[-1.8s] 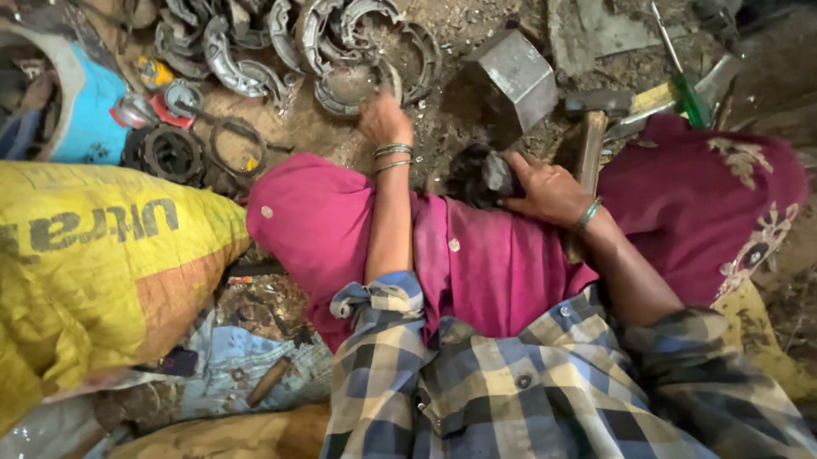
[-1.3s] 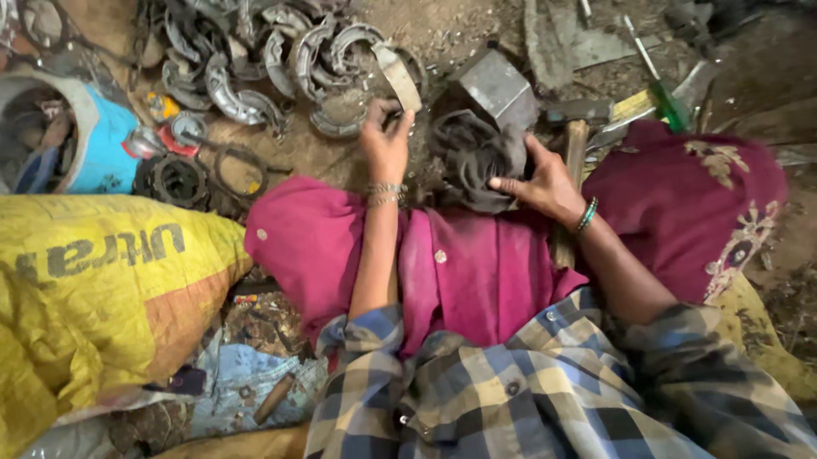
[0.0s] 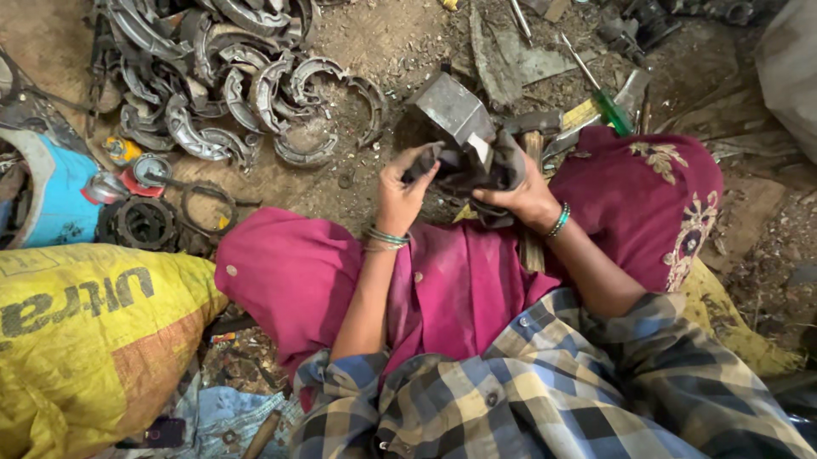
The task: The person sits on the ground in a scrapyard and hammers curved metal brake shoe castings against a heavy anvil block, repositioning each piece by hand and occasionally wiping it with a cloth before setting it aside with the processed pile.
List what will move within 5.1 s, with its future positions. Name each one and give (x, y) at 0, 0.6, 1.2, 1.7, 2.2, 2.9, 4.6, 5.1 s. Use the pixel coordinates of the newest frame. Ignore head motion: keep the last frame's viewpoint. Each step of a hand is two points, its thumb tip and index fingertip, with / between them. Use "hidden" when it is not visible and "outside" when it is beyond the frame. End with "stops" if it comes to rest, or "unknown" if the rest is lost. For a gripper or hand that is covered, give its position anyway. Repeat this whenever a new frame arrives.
dark cloth rag: (475, 172) (469, 167) (459, 186) (410, 168) (417, 156) (446, 150) (477, 141) (476, 137)
curved metal brake shoe: (479, 150) (474, 125) (475, 158) (424, 144) (427, 134) (449, 131) (477, 122) (477, 121)
wooden-handled hammer: (532, 153) (532, 153) (532, 153) (532, 153) (531, 163) (523, 123) (722, 120) (746, 75)
left hand: (440, 169)/(430, 139) (485, 189)/(443, 145) (476, 216)/(446, 152) (427, 178)/(404, 154) (435, 159)/(405, 141) (460, 159)/(428, 142) (457, 139)/(454, 137) (457, 136)/(453, 135)
right hand: (477, 197)/(485, 144) (499, 176)/(489, 140) (468, 203)/(469, 150) (490, 191)/(496, 144) (528, 171)/(522, 168) (515, 174)/(539, 139) (723, 74)/(803, 56) (757, 63)/(797, 33)

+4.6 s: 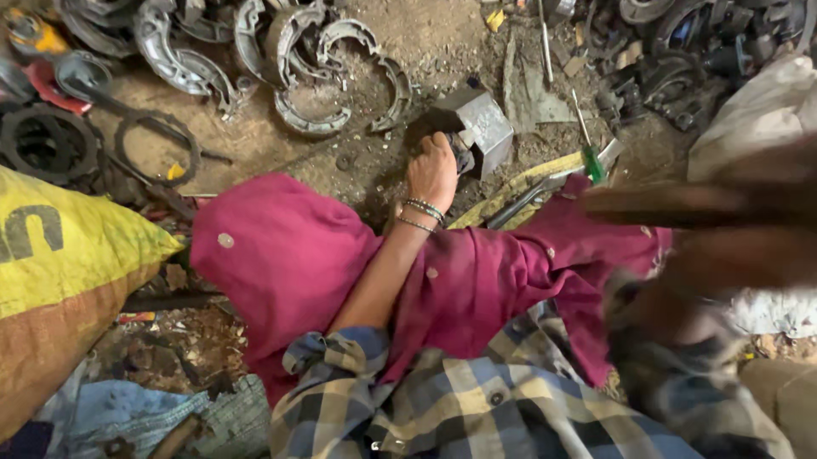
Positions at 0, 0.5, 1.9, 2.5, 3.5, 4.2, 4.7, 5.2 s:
dark cloth rag: (460, 157) (460, 153) (450, 152) (447, 150) (440, 149) (429, 148) (437, 156) (409, 143)
curved metal brake shoe: (463, 139) (464, 138) (455, 136) (453, 134) (447, 133) (440, 118) (439, 141) (424, 126)
wooden-handled hammer: (728, 204) (737, 174) (743, 168) (635, 125) (731, 131) (547, 184) (651, 155) (532, 189)
left hand: (441, 149)/(438, 147) (442, 146)/(439, 145) (434, 143)/(431, 143) (430, 140)/(428, 139) (429, 151)/(422, 139) (439, 157)/(413, 119) (443, 173)/(418, 135) (408, 163)/(387, 127)
right hand: (718, 168)/(774, 172) (734, 166)/(756, 153) (742, 184)/(705, 171) (616, 176)/(609, 178) (678, 166)/(645, 156) (538, 177)/(528, 192) (575, 198)/(600, 180) (520, 201)/(530, 193)

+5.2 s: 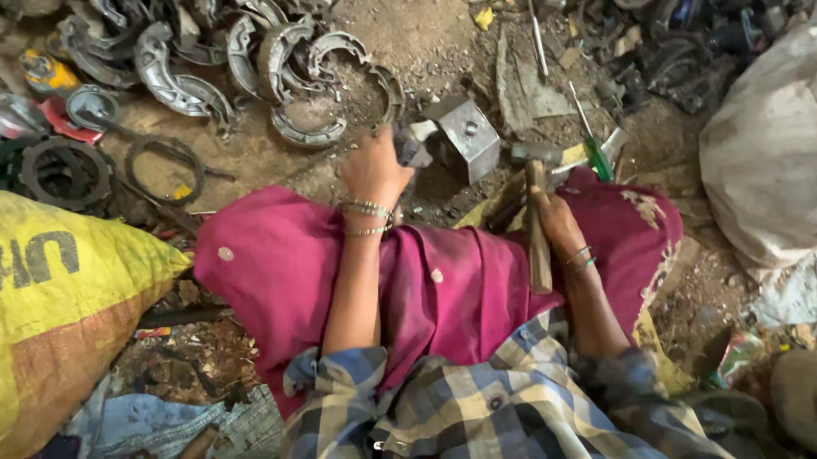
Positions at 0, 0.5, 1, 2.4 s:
dark cloth rag: (408, 148) (387, 135) (396, 131) (377, 189)
curved metal brake shoe: (423, 130) (400, 114) (409, 113) hidden
wooden-handled hammer: (536, 185) (535, 207) stops
left hand: (409, 167)/(386, 133) (394, 150)/(361, 121) (407, 146)/(374, 122) (354, 183)/(347, 131)
right hand: (526, 198)/(537, 189) (482, 136)/(479, 114) outside outside

